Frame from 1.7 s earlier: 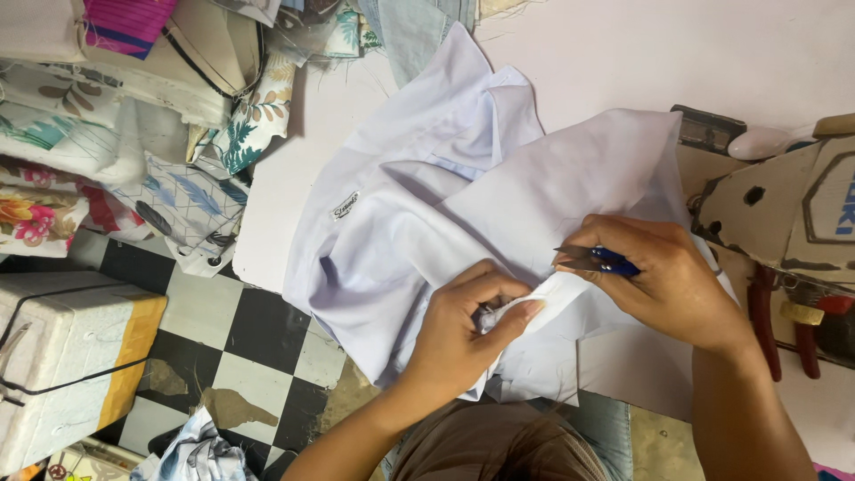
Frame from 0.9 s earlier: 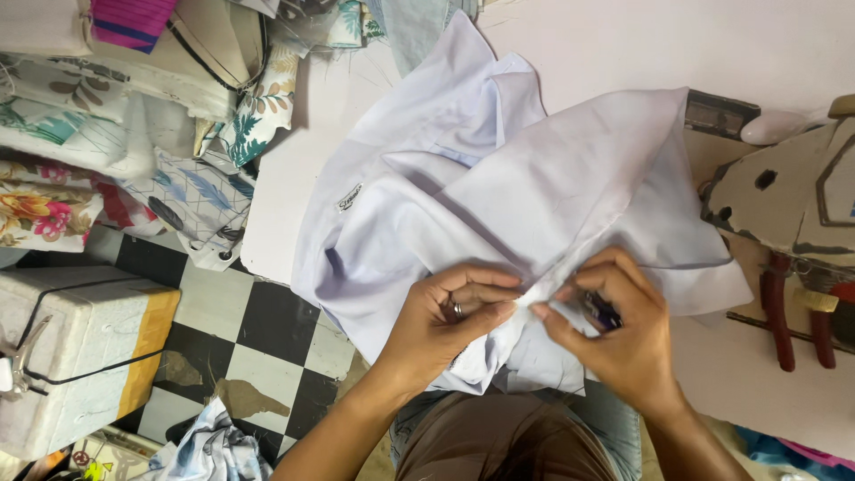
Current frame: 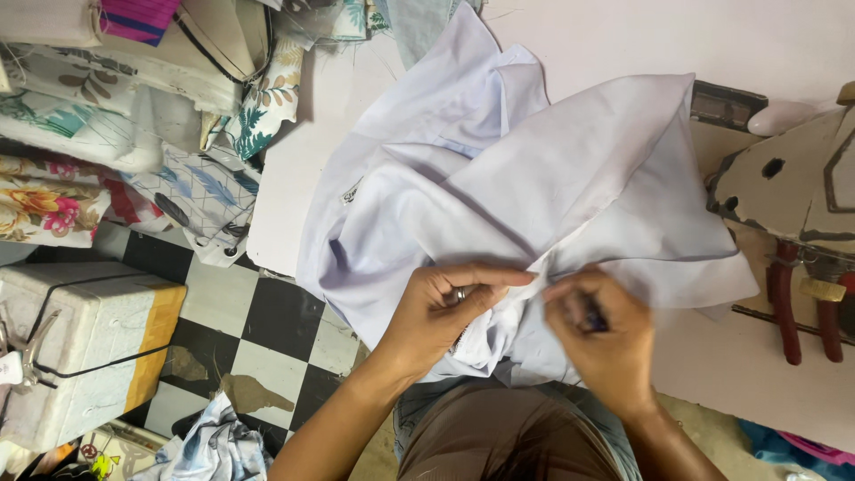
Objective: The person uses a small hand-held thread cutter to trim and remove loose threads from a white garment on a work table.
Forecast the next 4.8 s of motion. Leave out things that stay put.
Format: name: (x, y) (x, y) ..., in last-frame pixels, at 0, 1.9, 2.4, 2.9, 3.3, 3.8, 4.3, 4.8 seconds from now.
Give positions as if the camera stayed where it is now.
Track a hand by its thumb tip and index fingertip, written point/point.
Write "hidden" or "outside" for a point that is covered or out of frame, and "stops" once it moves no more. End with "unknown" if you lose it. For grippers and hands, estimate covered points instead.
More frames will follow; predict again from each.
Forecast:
white shirt: (501, 207) (454, 359) (501, 230) (469, 256) (423, 221) (444, 184) (412, 183) (432, 208)
blue thread cutter: (588, 311) hidden hidden hidden hidden (500, 122) (497, 86) (462, 138)
left hand: (505, 289)/(527, 278) (289, 180)/(285, 130) (390, 325)/(409, 299) (188, 278)/(173, 214) (284, 138)/(298, 116) (356, 108)/(373, 80) (212, 38)/outside (409, 179)/(422, 186)

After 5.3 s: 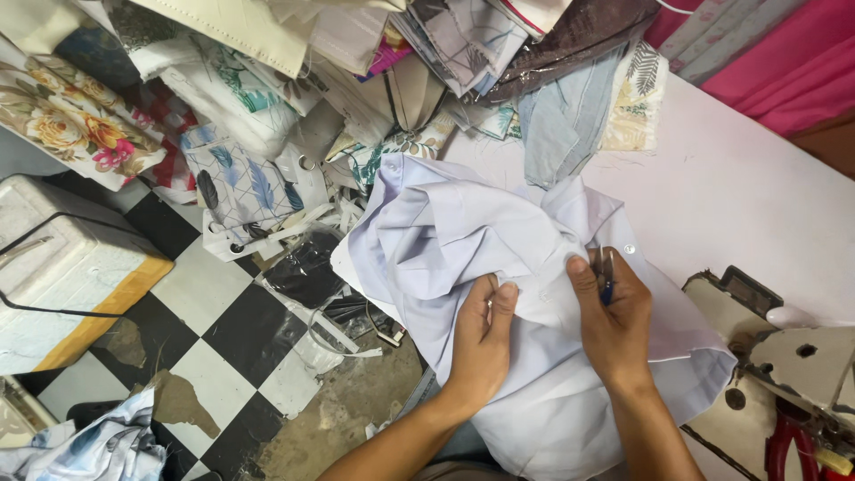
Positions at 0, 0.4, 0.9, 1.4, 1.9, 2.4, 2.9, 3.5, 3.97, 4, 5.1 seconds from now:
blue thread cutter: (603, 274) (595, 295) (647, 369) (558, 337) (553, 333) (552, 336) (559, 337) (579, 338) (597, 339) (597, 339) (611, 336)
left hand: (506, 284)/(511, 308) (519, 307)/(515, 291) (528, 309)/(532, 311) (526, 312)/(512, 340) (528, 314)/(513, 341) (529, 312)/(531, 318) (524, 311)/(487, 349) (523, 317)/(481, 354) (533, 332)/(494, 355) (533, 333)/(498, 355) (535, 332)/(518, 344)
right hand: (576, 257)/(597, 297) (568, 276)/(588, 317) (654, 348)/(599, 329) (570, 340)/(568, 382) (563, 340)/(565, 378) (558, 339)/(584, 373) (565, 341)/(587, 380) (584, 343)/(594, 378) (549, 331)/(559, 317) (548, 331)/(557, 318) (555, 329)/(570, 318)

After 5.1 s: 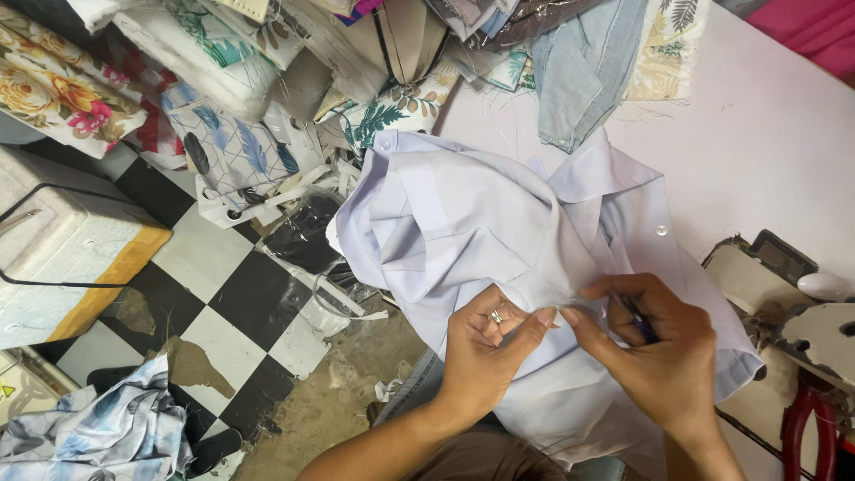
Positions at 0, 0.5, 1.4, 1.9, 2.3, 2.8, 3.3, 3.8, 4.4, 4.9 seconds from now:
white shirt: (550, 283) (551, 283) (547, 282) (548, 284) (550, 285) (558, 291) (560, 301) (558, 327) (556, 315) (566, 315)
blue thread cutter: (637, 318) (681, 308) (602, 316) (628, 288) (615, 273) (617, 284) (630, 280) (624, 287) (633, 283) (688, 307)
left hand: (551, 313)/(531, 326) (545, 311)/(516, 330) (542, 309)/(547, 291) (540, 310)/(540, 318) (540, 308)/(532, 320) (550, 293)/(554, 289) (541, 333)/(541, 334) (485, 262)/(442, 264) (410, 89)/(368, 109) (364, 114)/(326, 145)
right hand: (573, 309)/(590, 297) (633, 298)/(635, 305) (556, 311)/(565, 299) (577, 277)/(590, 267) (573, 268)/(578, 281) (571, 276)/(579, 293) (588, 273)/(593, 291) (583, 286)/(584, 287) (607, 281)/(618, 277) (699, 290)/(686, 293)

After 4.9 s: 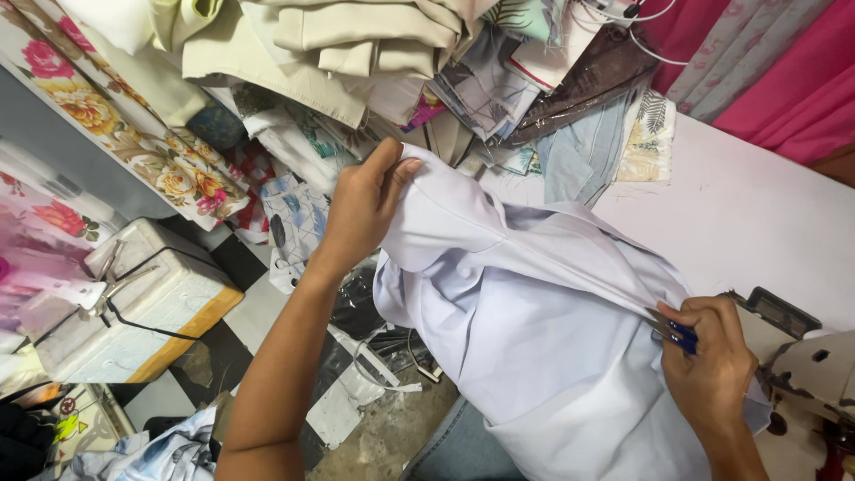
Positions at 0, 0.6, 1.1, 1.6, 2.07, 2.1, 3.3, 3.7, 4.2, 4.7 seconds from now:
white shirt: (554, 314) (532, 316) (531, 321) (523, 311) (507, 288) (506, 288) (496, 286) (514, 293) stops
blue thread cutter: (673, 331) (642, 337) (551, 313) (565, 316) (480, 297) (479, 297) (494, 294) (504, 291) (495, 293) (490, 293)
left hand: (415, 163)/(392, 181) (411, 244)/(400, 227) (437, 279)/(421, 253) (477, 347)/(478, 300) (470, 357)/(478, 315) (470, 357)/(478, 315) (445, 303)/(446, 286) (463, 288)/(462, 283) (458, 280)/(458, 274) (458, 278)/(457, 279)
right hand: (683, 318)/(668, 317) (660, 339)/(644, 328) (563, 312)/(544, 309) (560, 315)/(559, 310) (474, 301)/(485, 294) (474, 302)/(485, 294) (484, 297)/(492, 295) (490, 292)/(499, 285) (486, 299)/(496, 287) (481, 299)/(491, 286)

